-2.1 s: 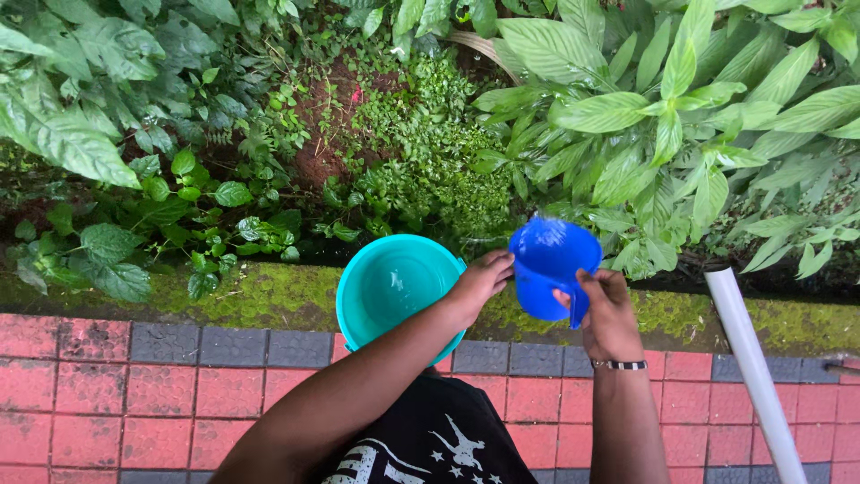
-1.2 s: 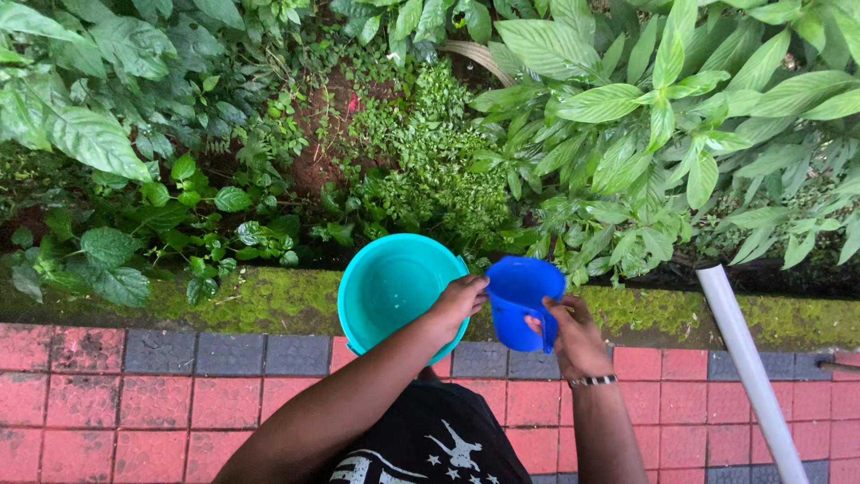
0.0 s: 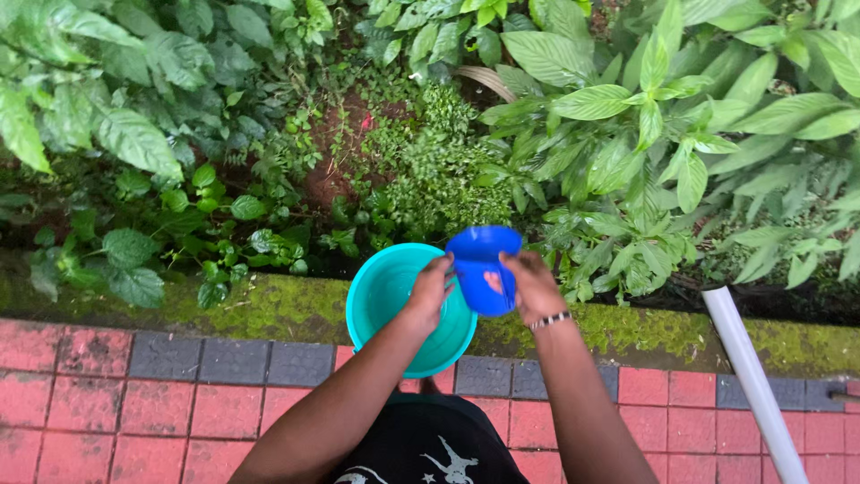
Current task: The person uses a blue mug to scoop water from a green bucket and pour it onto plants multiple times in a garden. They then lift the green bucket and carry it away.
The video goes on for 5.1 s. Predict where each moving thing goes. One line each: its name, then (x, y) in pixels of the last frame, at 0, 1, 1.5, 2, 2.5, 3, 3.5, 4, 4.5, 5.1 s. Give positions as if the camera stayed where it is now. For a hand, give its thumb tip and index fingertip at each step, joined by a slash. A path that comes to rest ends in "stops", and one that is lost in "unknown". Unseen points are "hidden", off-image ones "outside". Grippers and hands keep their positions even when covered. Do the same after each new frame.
blue plastic mug: (485, 269) (481, 301) (463, 228) (457, 233) (451, 288) (453, 240) (454, 312) (450, 243) (453, 279) (449, 313)
left hand: (449, 255)/(454, 255) (442, 282)/(449, 281) (422, 231)/(426, 219) (417, 230)/(422, 223) (421, 272)/(422, 271) (423, 248)/(424, 240) (423, 296)/(428, 294) (396, 269)/(409, 275) (403, 259)/(419, 261) (415, 285)/(422, 288)
right hand: (504, 255)/(510, 254) (500, 300)/(506, 297) (480, 223)/(490, 219) (469, 232)/(482, 230) (463, 269)/(460, 269) (467, 238)/(475, 236) (469, 309)/(471, 305) (462, 242)/(462, 241) (464, 289)/(470, 283) (467, 307)/(465, 305)

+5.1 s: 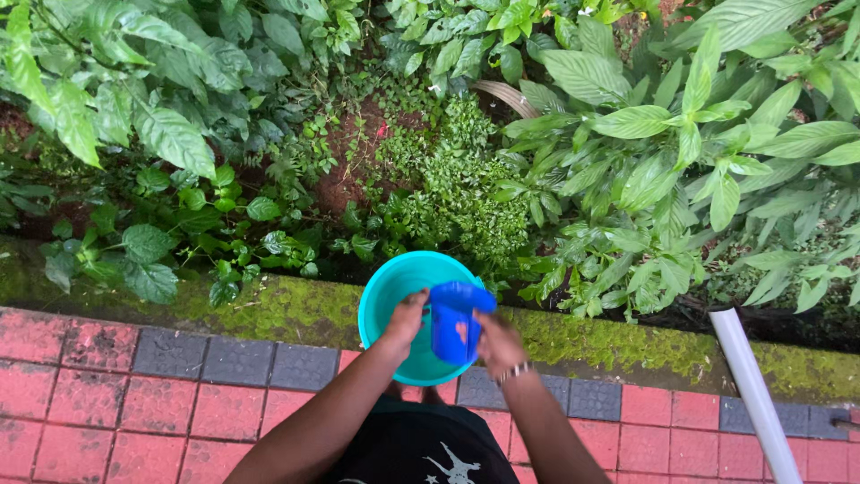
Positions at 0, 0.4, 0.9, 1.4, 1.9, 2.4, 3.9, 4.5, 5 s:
blue plastic mug: (458, 320) (468, 237) (471, 317) (465, 301) (469, 274) (462, 352) (500, 361) (566, 331) (540, 336)
left hand: (425, 291)/(431, 294) (424, 244)/(431, 236) (438, 306)/(444, 311) (431, 284)/(439, 285) (425, 282)/(435, 282) (430, 310)/(437, 319) (475, 324)/(474, 324) (539, 313)/(533, 304) (508, 320)/(505, 320)
right hand: (476, 314)/(474, 312) (480, 241)/(481, 238) (480, 323)/(486, 316) (484, 289)/(478, 290) (479, 290)/(488, 284) (489, 344)/(483, 344) (524, 356)/(519, 353) (589, 325)/(586, 326) (552, 334)/(554, 335)

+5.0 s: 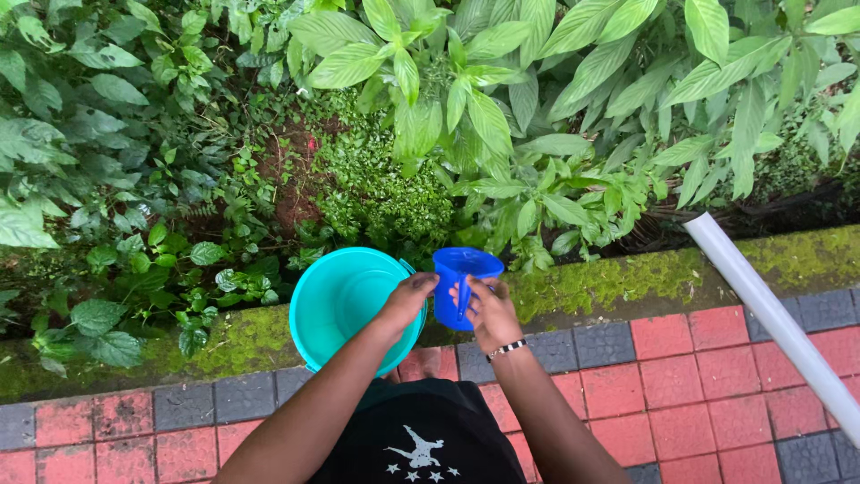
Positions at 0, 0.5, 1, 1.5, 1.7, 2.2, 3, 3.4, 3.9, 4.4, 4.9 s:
blue plastic mug: (464, 285) (438, 279) (391, 296) (388, 292) (386, 290) (398, 301) (380, 292) (410, 276) (411, 286) (404, 294) (409, 301)
green plastic bucket: (357, 312) (357, 312) (357, 312) (357, 312) (354, 275) (371, 294) (399, 311) stops
left hand: (435, 279)/(441, 278) (405, 273)/(410, 284) (373, 311)/(379, 314) (391, 330)/(390, 332) (394, 328)/(389, 329) (394, 338)/(389, 339) (394, 330)/(394, 330) (366, 291)/(374, 289) (370, 293)/(376, 275) (368, 299)/(372, 281) (367, 295)/(374, 283)
right hand: (473, 280)/(481, 280) (451, 276)/(463, 280) (402, 293)/(412, 287) (397, 301)/(404, 287) (389, 303)/(395, 289) (385, 324)/(386, 310) (400, 296)/(408, 292) (436, 287)/(443, 283) (443, 303)/(452, 299) (432, 300)/(449, 295) (434, 309)/(451, 291)

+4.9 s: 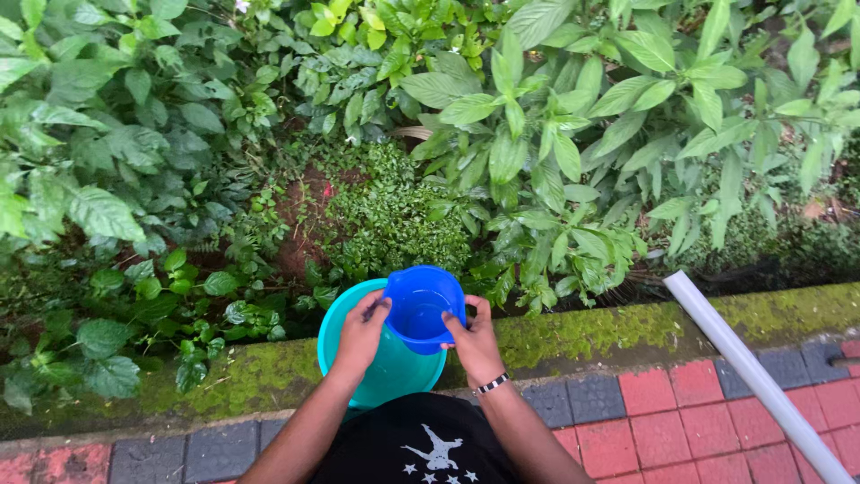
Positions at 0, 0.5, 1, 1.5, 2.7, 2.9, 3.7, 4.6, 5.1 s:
blue plastic mug: (423, 308) (426, 308) (429, 303) (471, 261) (498, 203) (495, 207) (497, 210) (491, 207) (486, 206)
left hand: (387, 302)/(391, 293) (387, 301)/(389, 290) (395, 298)/(396, 287) (438, 276)/(430, 261) (472, 208)/(462, 194) (469, 209)/(459, 198) (471, 216)/(462, 208) (466, 214)/(458, 206) (459, 214)/(453, 206)
right hand: (446, 313)/(459, 301) (450, 317)/(464, 300) (456, 310)/(468, 296) (486, 246)/(498, 228) (504, 186)/(503, 182) (499, 192)/(497, 186) (485, 202)/(486, 196) (483, 196)/(482, 192) (479, 198)/(478, 194)

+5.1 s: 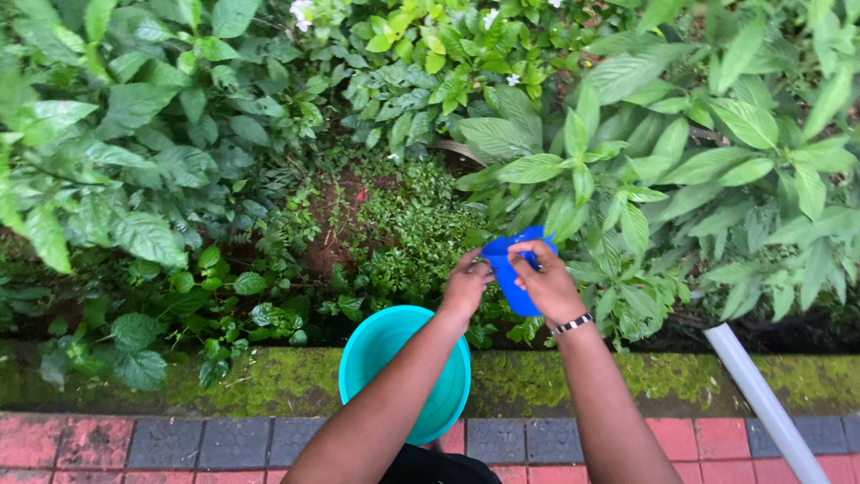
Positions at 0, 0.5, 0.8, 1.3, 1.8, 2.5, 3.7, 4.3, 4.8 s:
blue plastic mug: (519, 269) (519, 273) (520, 273) (520, 274) (515, 271) (516, 269) (509, 270) (506, 257) (506, 252)

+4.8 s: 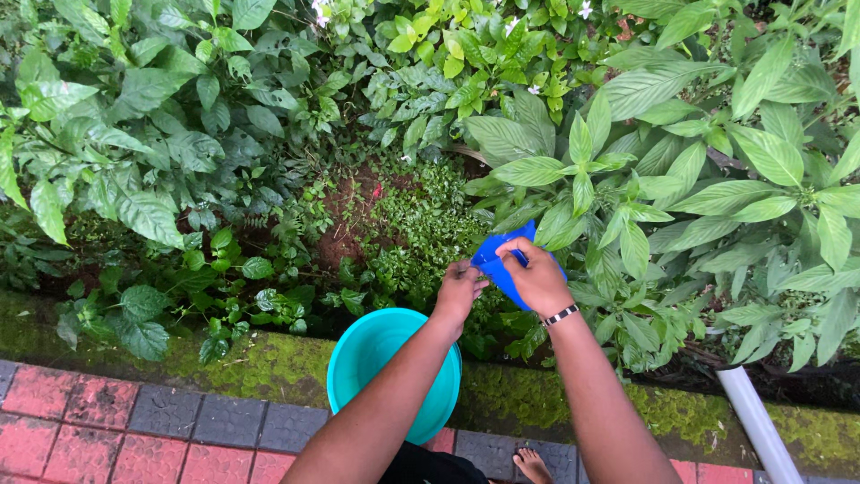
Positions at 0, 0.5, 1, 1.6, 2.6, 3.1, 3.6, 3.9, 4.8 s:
blue plastic mug: (505, 263) (505, 263) (505, 263) (512, 276) (494, 299) (416, 383) (391, 375) (392, 378) (396, 389)
left hand: (475, 267)/(473, 263) (475, 268)/(474, 263) (475, 268)/(474, 263) (477, 274)/(479, 270) (445, 292)/(457, 286) (393, 405)/(393, 407) (422, 448)/(408, 435) (419, 479)/(409, 443) (428, 480)/(422, 451)
right hand: (504, 255)/(501, 251) (505, 254)/(502, 250) (504, 256)/(501, 252) (509, 264)/(506, 261) (501, 289)/(507, 283) (433, 392)/(447, 378) (390, 389)/(396, 374) (389, 410)/(391, 402) (416, 411)/(427, 405)

